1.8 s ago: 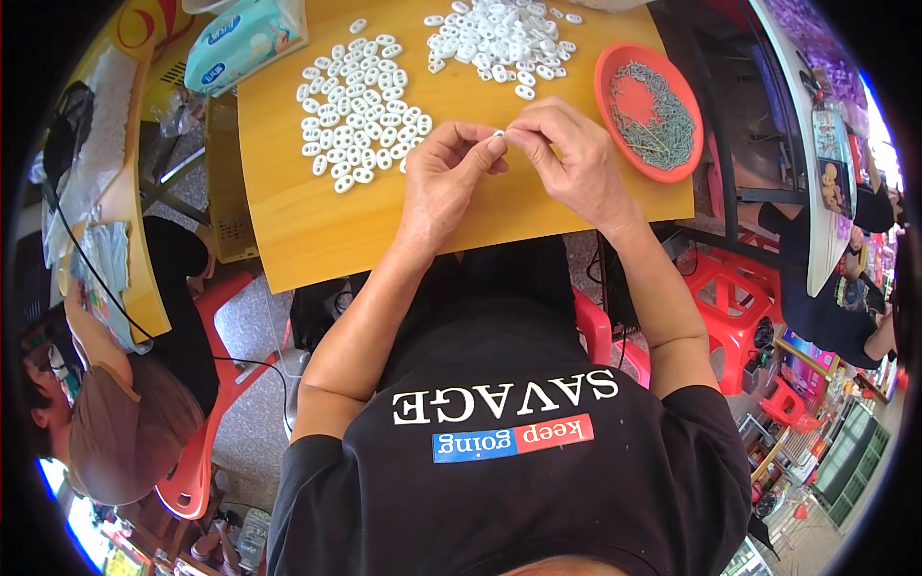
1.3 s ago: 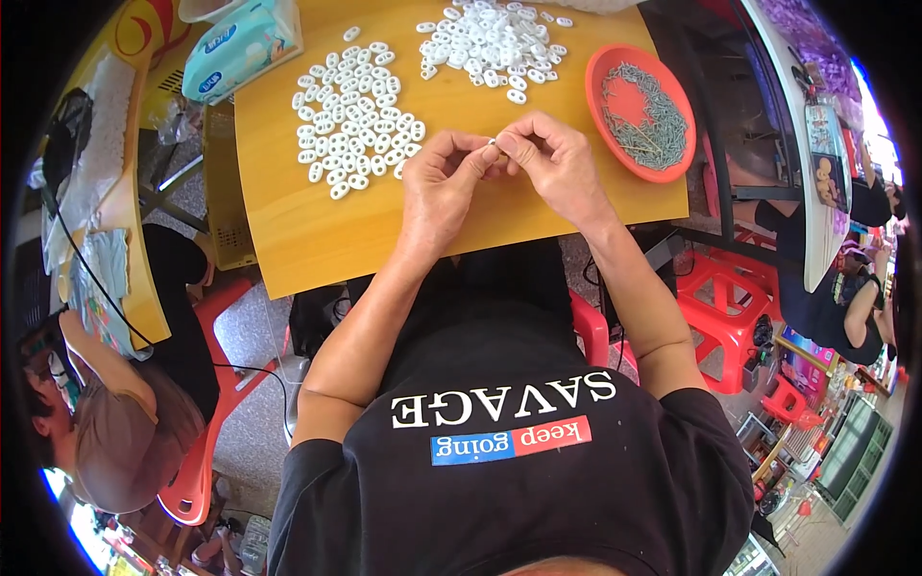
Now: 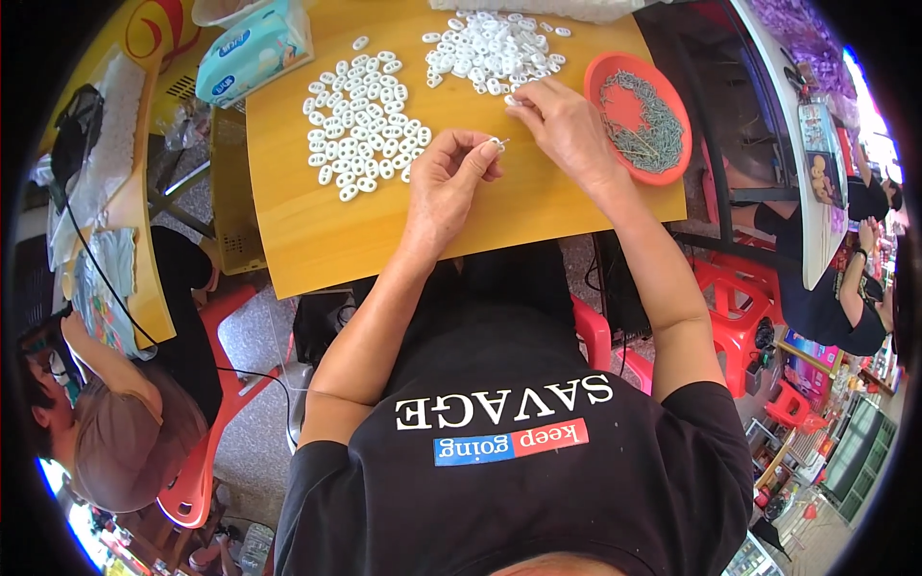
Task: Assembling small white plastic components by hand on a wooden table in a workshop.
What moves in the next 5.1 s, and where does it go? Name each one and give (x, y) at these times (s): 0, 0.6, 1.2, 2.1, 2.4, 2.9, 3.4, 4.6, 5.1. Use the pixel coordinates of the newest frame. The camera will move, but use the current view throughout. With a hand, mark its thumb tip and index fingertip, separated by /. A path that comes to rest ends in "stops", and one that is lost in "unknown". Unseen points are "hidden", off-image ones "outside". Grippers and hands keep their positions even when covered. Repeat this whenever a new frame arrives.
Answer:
white oval plastic shell: (511, 101) (514, 116) (505, 127) (501, 123) (500, 124) (499, 122) (496, 124) stops
right hand: (517, 106)/(525, 100) (523, 112)/(514, 112) (509, 128)/(507, 123) (512, 124)/(512, 120) (511, 125)/(514, 120) (509, 125)/(512, 118) (507, 127)/(510, 121) (512, 126)/(505, 124) (501, 130)/(503, 122)

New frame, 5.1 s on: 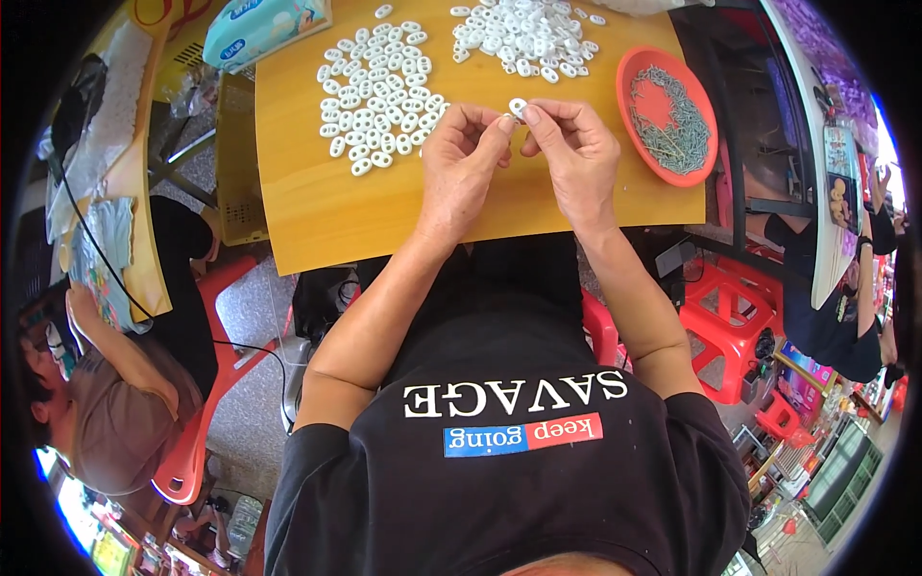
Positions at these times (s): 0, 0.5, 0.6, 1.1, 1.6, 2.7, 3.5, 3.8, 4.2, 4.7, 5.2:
white oval plastic shell: (519, 108) (511, 110) (513, 111) (508, 134) (477, 158) hidden hidden hidden hidden hidden hidden
small white plastic insert: hidden hidden hidden hidden hidden (480, 93) (512, 122) (538, 123) (544, 139) (541, 135) (534, 124)
left hand: (510, 120)/(502, 126) (504, 120)/(503, 124) (506, 121)/(505, 124) (515, 144)/(530, 114) (487, 166)/(511, 149) (399, 119)/(401, 95) (504, 124)/(498, 122) (533, 130)/(530, 123) (538, 137)/(535, 133) (537, 135)/(535, 129) (533, 128)/(532, 118)
right hand: (530, 113)/(531, 106) (521, 122)/(525, 114) (523, 123)/(528, 116) (531, 136)/(537, 90) (501, 163)/(508, 95) (490, 98)/(489, 87) (526, 131)/(522, 116) (553, 137)/(553, 127) (656, 106)/(658, 103) (647, 100)/(652, 98) (656, 100)/(647, 85)

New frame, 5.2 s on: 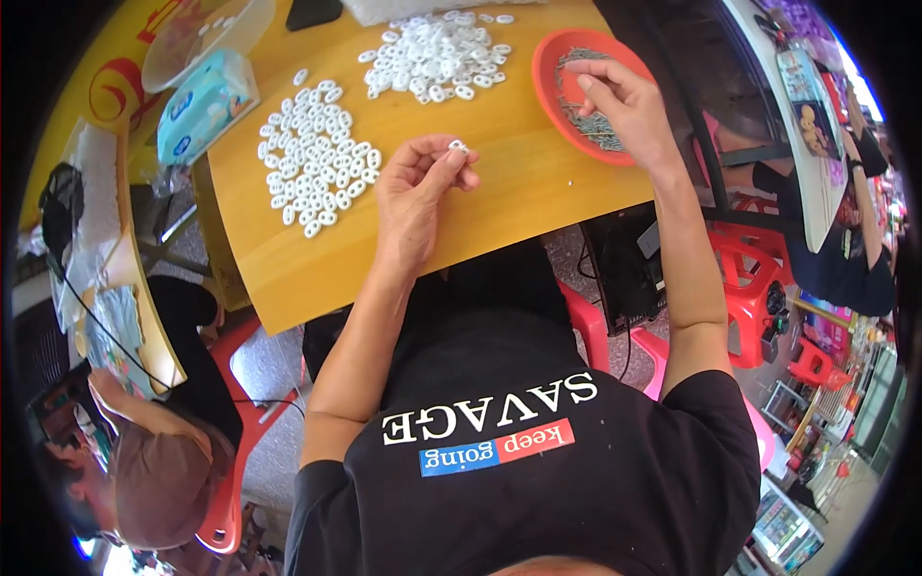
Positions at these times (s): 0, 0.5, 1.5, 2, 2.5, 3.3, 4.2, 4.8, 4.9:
small white plastic insert: (458, 147) (462, 143) (462, 143) (463, 143) (479, 150) (464, 150) (293, 213) (368, 191) (376, 188)
small metal pin: hidden (475, 135) (472, 145) hidden hidden hidden hidden (378, 193) (386, 189)
white oval plastic shell: hidden hidden hidden hidden hidden hidden (388, 184) (427, 161) (429, 161)
left hand: (456, 151)/(456, 142) (456, 148)/(462, 144) (460, 151)/(463, 146) (465, 147)/(468, 150) (476, 153)/(479, 158) (465, 155)/(468, 157) (290, 220)/(292, 213) (362, 199)/(365, 195) (370, 195)/(373, 190)
right hand: (582, 83)/(571, 70) (485, 132)/(479, 130) (475, 135)/(474, 138) (473, 137)/(479, 143) (488, 142)/(500, 145) (469, 148)/(487, 150) (404, 185)/(404, 172) (431, 165)/(426, 152) (432, 164)/(431, 151)

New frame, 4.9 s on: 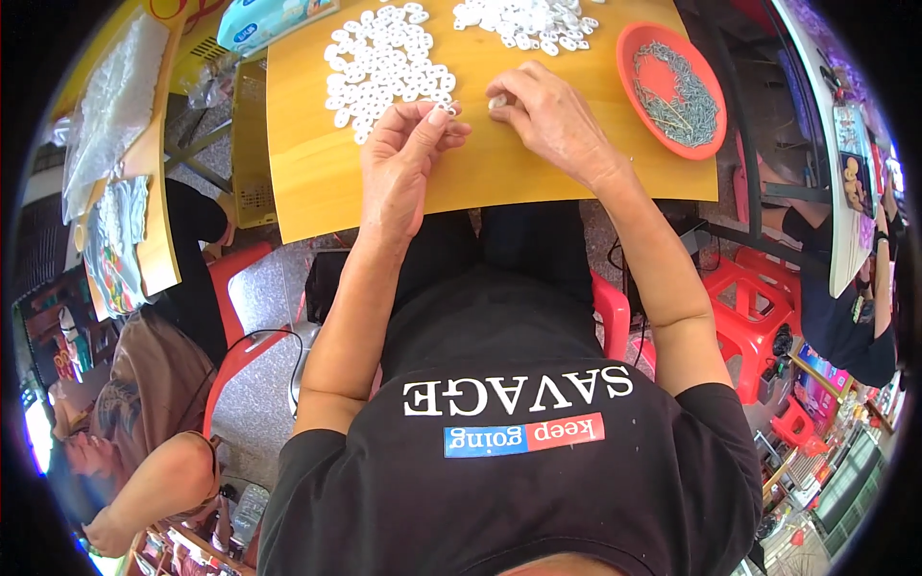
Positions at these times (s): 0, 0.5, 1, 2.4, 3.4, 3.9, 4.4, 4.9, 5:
small white plastic insert: (445, 108) (487, 119) (512, 105) (508, 91) hidden hidden hidden hidden hidden
small metal pin: (455, 111) (497, 123) (522, 112) hidden hidden hidden hidden hidden hidden
white oval plastic shell: (498, 102) (509, 101) (537, 81) (516, 86) (509, 120) (410, 103) hidden hidden hidden
left hand: (438, 112)/(441, 110) (486, 123)/(487, 117) (506, 105)/(511, 104) (505, 94)/(511, 97) (509, 125)/(547, 124) (413, 109)/(430, 88) (269, 86)/(253, 69) (480, 109)/(482, 81) (485, 114)/(488, 88)
right hand: (502, 106)/(503, 93) (514, 104)/(510, 94) (545, 88)/(527, 66) (529, 99)/(523, 78) (528, 128)/(515, 51) (481, 125)/(477, 61) (532, 64)/(526, 53) (513, 76)/(520, 70) (512, 74)/(520, 68)

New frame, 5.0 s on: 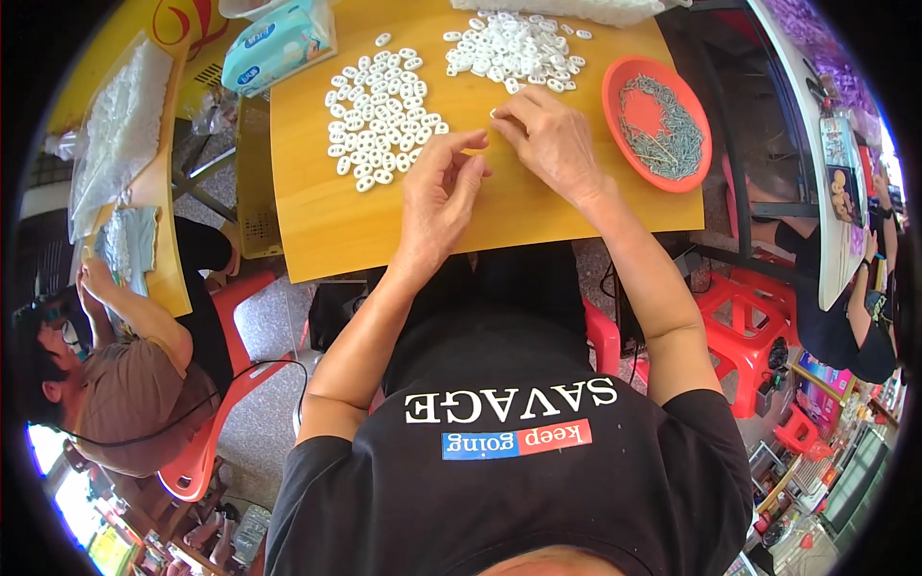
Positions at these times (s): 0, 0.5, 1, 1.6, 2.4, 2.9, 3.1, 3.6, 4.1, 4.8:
small white plastic insert: (494, 112) (496, 115) (501, 141) (510, 148) (511, 146) (512, 146) (510, 145) stops
left hand: (477, 162)/(480, 137) (476, 169)/(484, 154) (497, 167)/(502, 140) (505, 147)/(507, 142) stops
right hand: (503, 119)/(510, 113) (506, 116)/(507, 110) (507, 135)/(499, 135) (594, 128)/(590, 121) (644, 110)/(648, 107) (632, 119)/(642, 123) (638, 115)/(647, 118) (649, 81)/(648, 80) (627, 108)/(634, 108) (654, 114)/(656, 114)

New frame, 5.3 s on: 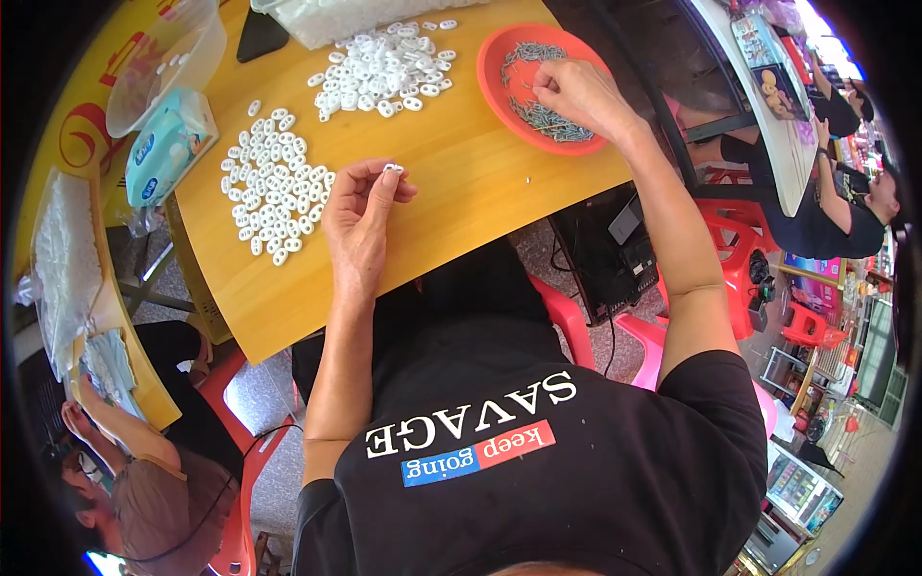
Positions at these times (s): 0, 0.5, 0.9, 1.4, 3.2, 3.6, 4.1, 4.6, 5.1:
white oval plastic shell: (412, 104) (412, 104) (412, 104) (412, 104) (412, 104) (412, 104) (412, 104) (409, 107) (397, 134)
right hand: (542, 87)/(545, 86) (523, 69)/(528, 66) (539, 65)/(544, 60) (408, 151)/(405, 148) (398, 158)/(416, 157) (394, 159)/(412, 159) (392, 160)/(405, 162) (420, 110)/(424, 99) (407, 128)/(398, 123)

